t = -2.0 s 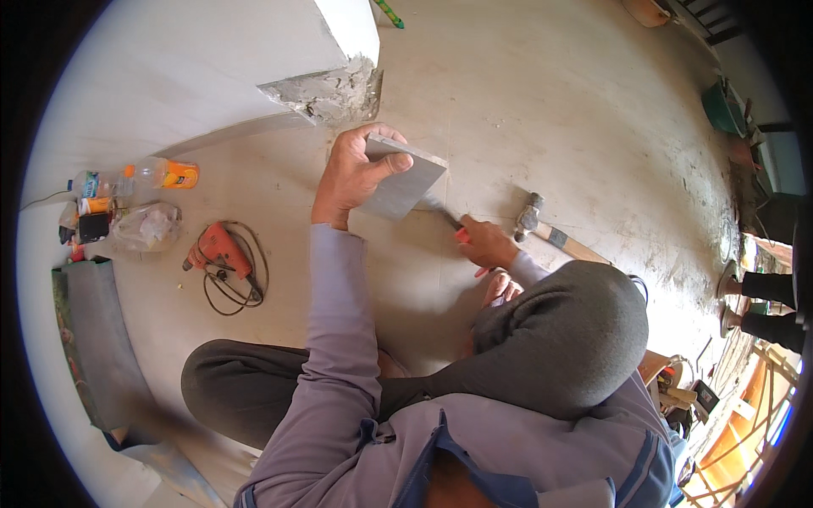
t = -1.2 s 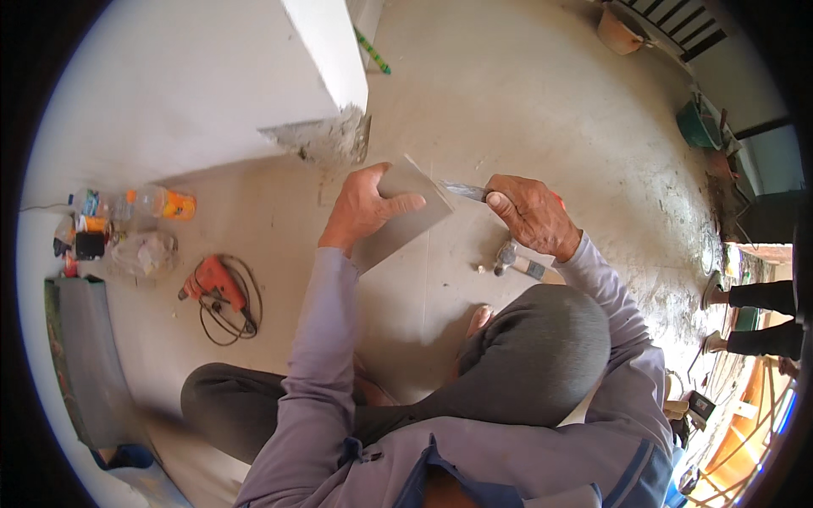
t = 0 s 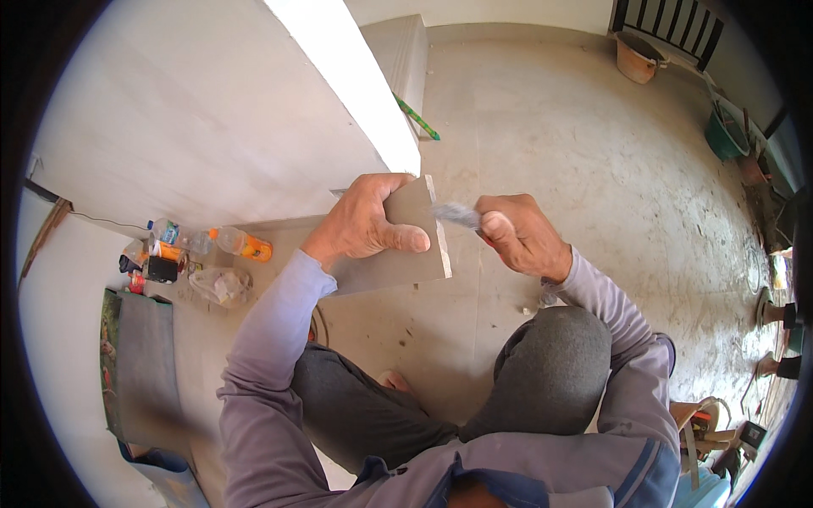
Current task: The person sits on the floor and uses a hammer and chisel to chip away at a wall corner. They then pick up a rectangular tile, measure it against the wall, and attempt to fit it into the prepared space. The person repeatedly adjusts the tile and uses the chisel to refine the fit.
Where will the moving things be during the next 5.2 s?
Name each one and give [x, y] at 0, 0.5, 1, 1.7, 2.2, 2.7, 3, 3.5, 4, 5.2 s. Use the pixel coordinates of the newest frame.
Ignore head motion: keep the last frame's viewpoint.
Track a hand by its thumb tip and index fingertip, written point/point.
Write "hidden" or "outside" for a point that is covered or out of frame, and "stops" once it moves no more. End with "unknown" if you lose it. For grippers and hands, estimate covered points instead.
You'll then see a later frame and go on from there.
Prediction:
grey rectangular tile: [387, 248] [384, 243] [383, 245] [386, 245] [386, 247] [359, 237] [326, 235] [411, 252] [419, 222] [419, 213]
chisel with red guard handle: [498, 229] [480, 222] [481, 223] [484, 231] [490, 247] [509, 222] [487, 314] [480, 321] stops
left hand: [435, 249]/[418, 209] [427, 240]/[412, 206] [425, 239]/[411, 205] [427, 245]/[410, 204] [428, 246]/[415, 206] [332, 190]/[353, 191] [230, 220]/[273, 219] [361, 264]/[378, 242] [399, 210]/[391, 224] [405, 206]/[381, 221]
right hand: [485, 218]/[491, 231] [475, 212]/[482, 228] [470, 219]/[478, 226] [478, 220]/[484, 231] [471, 252]/[483, 244] [484, 227]/[491, 228] [469, 323]/[471, 316] [458, 267]/[448, 225] [456, 222]/[456, 217] [457, 208]/[457, 203]

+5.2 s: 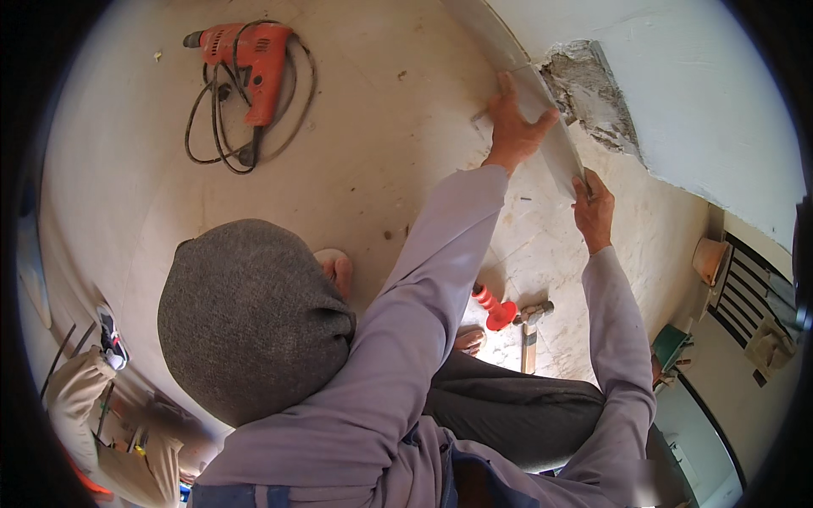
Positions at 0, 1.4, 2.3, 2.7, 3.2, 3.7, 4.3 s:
grey rectangular tile: [549, 130] [552, 128] [553, 128] [550, 125] [538, 128] [532, 128] [532, 161]
left hand: [558, 117]/[503, 76] [566, 123]/[506, 74] [567, 124]/[505, 76] [562, 122]/[505, 74] [552, 111]/[502, 77] [519, 114]/[505, 76] [482, 125]/[477, 97]
right hand: [577, 178]/[579, 171] [581, 177]/[585, 168] [581, 177]/[582, 170] [576, 179]/[580, 169] [568, 176]/[574, 163] [541, 193]/[547, 178] [541, 216]/[541, 185]

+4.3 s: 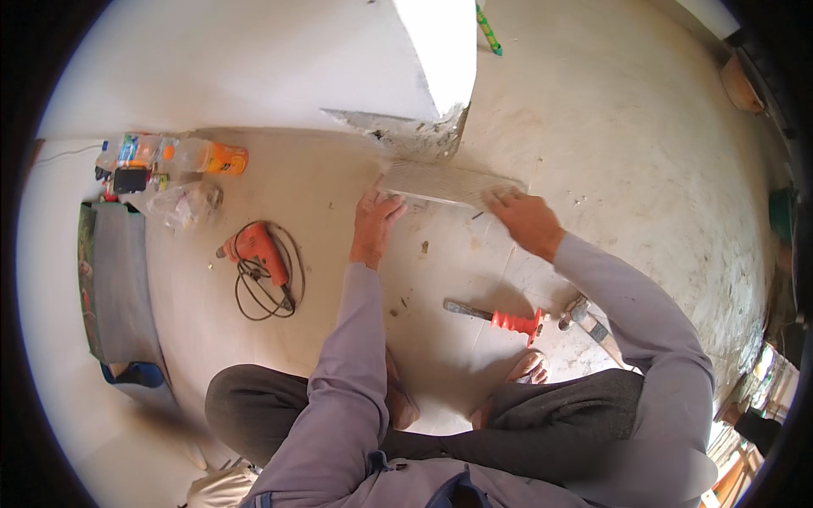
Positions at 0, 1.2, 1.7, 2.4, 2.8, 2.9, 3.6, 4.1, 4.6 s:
grey rectangular tile: [452, 185] [509, 216] stops
chisel with red guard handle: [498, 319] [419, 288] [338, 161] [370, 169] [371, 174] [366, 172] [380, 167] [344, 170] [361, 179]
wooden-handled hammer: [594, 330] [590, 310] [637, 361] [390, 301] [391, 290] [373, 291] [409, 260] [394, 290] [392, 286]
left hand: [393, 196]/[385, 177] [407, 300]/[426, 239] [373, 162]/[366, 148] [406, 158]/[392, 149] [406, 162]/[387, 155] [406, 160]/[390, 153] [409, 154]/[397, 149] [375, 159]/[360, 154] [393, 165]/[377, 160]
right hand: [514, 216]/[487, 193] [588, 325]/[598, 312] [636, 344]/[636, 300] [363, 286]/[390, 256] [354, 292]/[372, 257] [345, 297]/[362, 263] [354, 255]/[380, 235] [345, 285]/[369, 268] [345, 287]/[369, 266]

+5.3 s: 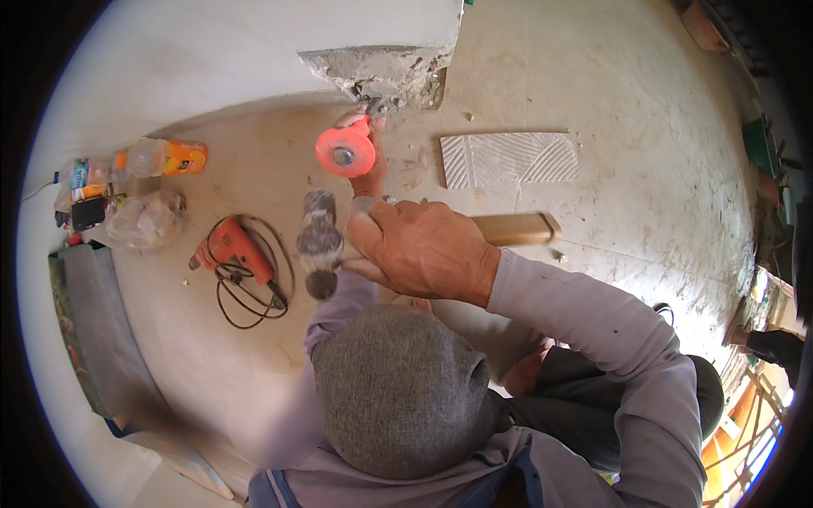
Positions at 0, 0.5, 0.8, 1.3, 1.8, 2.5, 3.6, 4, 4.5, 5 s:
grey rectangular tile: [509, 159] [509, 159] [509, 159] [509, 159] [509, 159] [509, 159] [519, 159] [513, 172] [462, 166] [432, 116]
chisel with red guard handle: [353, 137] [335, 156] [347, 143] [360, 184] [403, 228] [403, 267] stops
wooden-handled hammer: [409, 239] [444, 255] [442, 247] [613, 239] [622, 238] [613, 237] [618, 253] stops
left hand: [380, 120]/[362, 117] [366, 138]/[348, 135] [380, 128]/[364, 125] [367, 202]/[357, 186] [412, 234]/[398, 201] [414, 120]/[384, 109] [511, 171]/[503, 157] [470, 177]/[463, 148] [379, 144]/[391, 141] [421, 104]/[366, 114]
right hand: [361, 243]/[382, 216] [392, 270]/[412, 248] [397, 261]/[417, 238] [589, 245]/[598, 229] [612, 243]/[619, 231] [602, 246]/[607, 227] [560, 211]/[548, 163] [567, 205]/[544, 161] [547, 203]/[532, 177] [479, 121]/[473, 127]

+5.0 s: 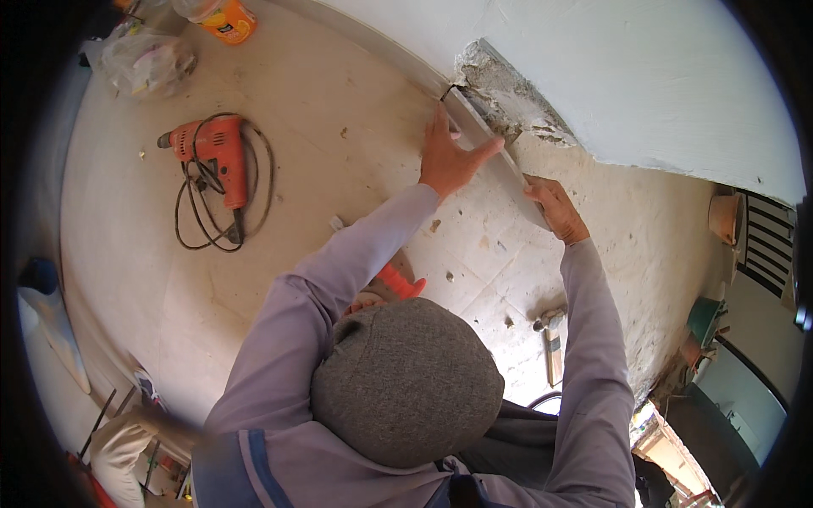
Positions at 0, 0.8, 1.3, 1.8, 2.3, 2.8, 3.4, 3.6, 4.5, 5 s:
grey rectangular tile: [499, 159] [502, 143] [503, 142] [504, 141] [505, 140] [506, 141] [512, 138] [506, 137] [504, 149] [504, 145]
left hand: [500, 144]/[438, 108] [505, 127]/[442, 99] [509, 129]/[444, 100] [508, 129]/[440, 100] [510, 144]/[448, 107] [516, 147]/[453, 111] [522, 138]/[448, 102] [516, 136]/[445, 102] [495, 117]/[432, 95] [491, 123]/[433, 97]
right hand: [530, 189]/[515, 184] [536, 190]/[538, 175] [540, 190]/[545, 173] [542, 189]/[546, 170] [544, 186]/[550, 172] [541, 190]/[550, 175] [541, 188]/[550, 174] [538, 187]/[545, 172] [540, 350]/[542, 330] [528, 356]/[532, 338]

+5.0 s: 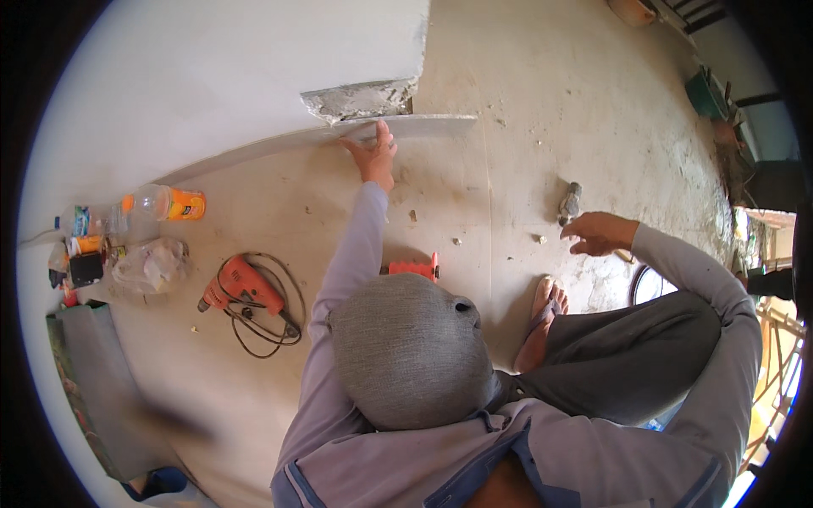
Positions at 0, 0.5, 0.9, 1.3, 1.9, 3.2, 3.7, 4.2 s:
left hand: [384, 124]/[344, 143] [381, 126]/[345, 143] [370, 154]/[336, 160] [294, 259]/[336, 213] [431, 426]/[446, 373] outside/[561, 457] [503, 394]/[479, 392] unknown
right hand: [573, 252]/[566, 236] [571, 246]/[564, 230] [561, 236]/[552, 222] [551, 219]/[540, 221] [619, 171]/[594, 152] [677, 486]/[665, 478] [768, 333]/[757, 335] [774, 232]/[770, 233]

